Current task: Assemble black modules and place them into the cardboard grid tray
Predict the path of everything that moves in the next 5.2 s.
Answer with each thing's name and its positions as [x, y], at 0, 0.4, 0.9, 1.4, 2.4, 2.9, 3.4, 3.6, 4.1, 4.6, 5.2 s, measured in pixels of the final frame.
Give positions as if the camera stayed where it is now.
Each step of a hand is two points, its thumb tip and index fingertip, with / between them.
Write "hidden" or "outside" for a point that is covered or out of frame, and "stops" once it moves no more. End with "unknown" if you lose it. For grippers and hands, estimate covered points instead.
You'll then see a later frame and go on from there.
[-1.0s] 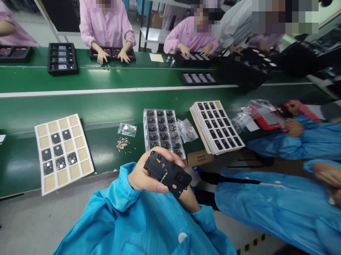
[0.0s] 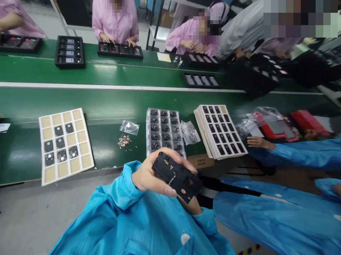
black plastic module: [177, 176] [178, 172] [174, 163] [176, 166] [190, 165] [197, 162] [219, 149] [221, 146] [223, 139] [220, 140] [243, 141]
black plastic module: hidden hidden hidden hidden hidden [168, 184] [190, 180] [203, 178] [217, 175] [225, 172] [241, 166]
left hand: [174, 199]/[176, 164] [181, 193]/[181, 159] [166, 175]/[181, 149] [168, 176]/[193, 158] [182, 173]/[187, 150] [188, 168]/[197, 151] [218, 151]/[220, 144] [221, 147]/[221, 141] [220, 142]/[222, 135] [217, 144]/[220, 137] [248, 140]/[235, 140]

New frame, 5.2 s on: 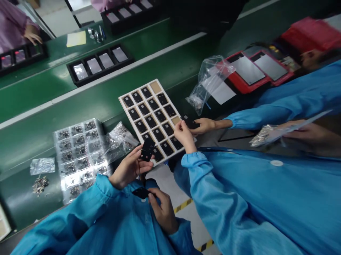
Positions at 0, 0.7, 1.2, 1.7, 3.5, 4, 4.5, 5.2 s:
black plastic module: [148, 149] [138, 182] [136, 183] [134, 185] [132, 201] [145, 196] [120, 217] [20, 249]
black plastic module: [141, 193] [130, 227] [122, 228] [124, 231] hidden [155, 224] outside outside
left hand: [143, 152]/[146, 145] [128, 195]/[140, 173] [125, 193]/[137, 184] [128, 198]/[133, 192] [120, 203]/[126, 195] [115, 232]/[117, 234] [100, 237]/[103, 237] outside/[28, 240]
right hand: [149, 195]/[144, 194] [134, 232]/[132, 216] [133, 232]/[125, 223] [141, 231]/[132, 230] unknown

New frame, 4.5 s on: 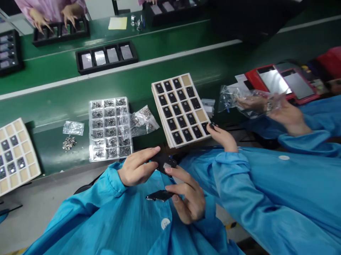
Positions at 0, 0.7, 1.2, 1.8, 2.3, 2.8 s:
black plastic module: [164, 161] [87, 163] [48, 172] [55, 155] [63, 148] [58, 152]
black plastic module: [160, 196] [85, 192] [47, 204] [45, 191] [48, 186] [50, 182]
left hand: [153, 167]/[156, 167] [79, 167]/[93, 161] [35, 175]/[62, 169] [56, 155]/[59, 155] [60, 150]/[62, 147] [62, 160]/[64, 158]
right hand: [194, 156]/[189, 162] [98, 192]/[87, 189] [61, 199]/[50, 199] [55, 187]/[49, 188] [56, 182]/[51, 184] [53, 180]/[52, 180]

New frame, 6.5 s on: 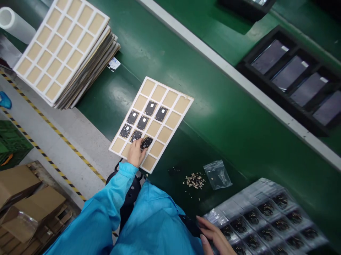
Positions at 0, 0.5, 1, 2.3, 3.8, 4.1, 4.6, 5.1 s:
black plastic module: hidden [205, 206] [199, 194] [206, 200] stops
black plastic module: [146, 143] [180, 181] outside hidden hidden hidden hidden outside
left hand: [143, 148]/[143, 139] [162, 172]/[171, 173] outside unknown

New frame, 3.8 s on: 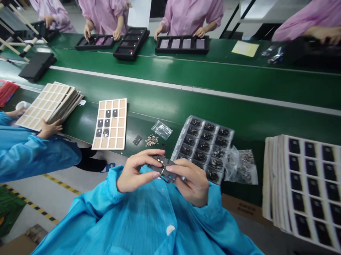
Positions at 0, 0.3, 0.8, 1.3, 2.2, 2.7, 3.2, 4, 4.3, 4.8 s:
black plastic module: [137, 140] [137, 140] [137, 140] [137, 140] [137, 140] [137, 140] [137, 140] [127, 134] [123, 132] [120, 131]
black plastic module: [164, 169] [165, 170] [163, 168] [156, 164] [162, 167] [157, 169] [119, 143] [116, 135] stops
left hand: [159, 174]/[162, 167] [158, 171]/[162, 157] [158, 169]/[159, 151] [151, 165]/[151, 157] [151, 164]/[147, 160] [145, 165]/[144, 158] [119, 141]/[117, 144] [138, 145]/[139, 140] [126, 138]/[123, 135] [120, 137]/[118, 131]
right hand: [174, 171]/[165, 170] [177, 171]/[168, 172] [176, 170]/[167, 169] [171, 169]/[161, 166] [167, 174]/[162, 160] [162, 171]/[158, 159] [165, 162]/[161, 158] [141, 152]/[140, 150] [135, 149]/[134, 149] [135, 146]/[134, 144]

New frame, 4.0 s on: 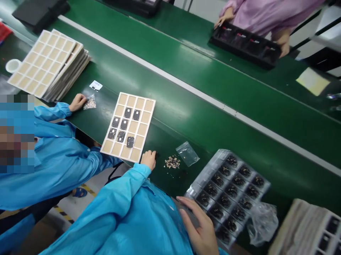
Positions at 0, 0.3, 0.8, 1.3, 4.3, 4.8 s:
black plastic module: [145, 146] [140, 141] [136, 138] [153, 144] stops
left hand: [154, 160]/[155, 154] [142, 149]/[138, 142] [135, 145]/[133, 136] [152, 150]/[150, 141] [153, 175]/[154, 174] [156, 176]/[154, 176]
right hand: [182, 208]/[177, 200] [171, 199]/[167, 192] [169, 190]/[165, 182] [174, 188]/[172, 181] unknown

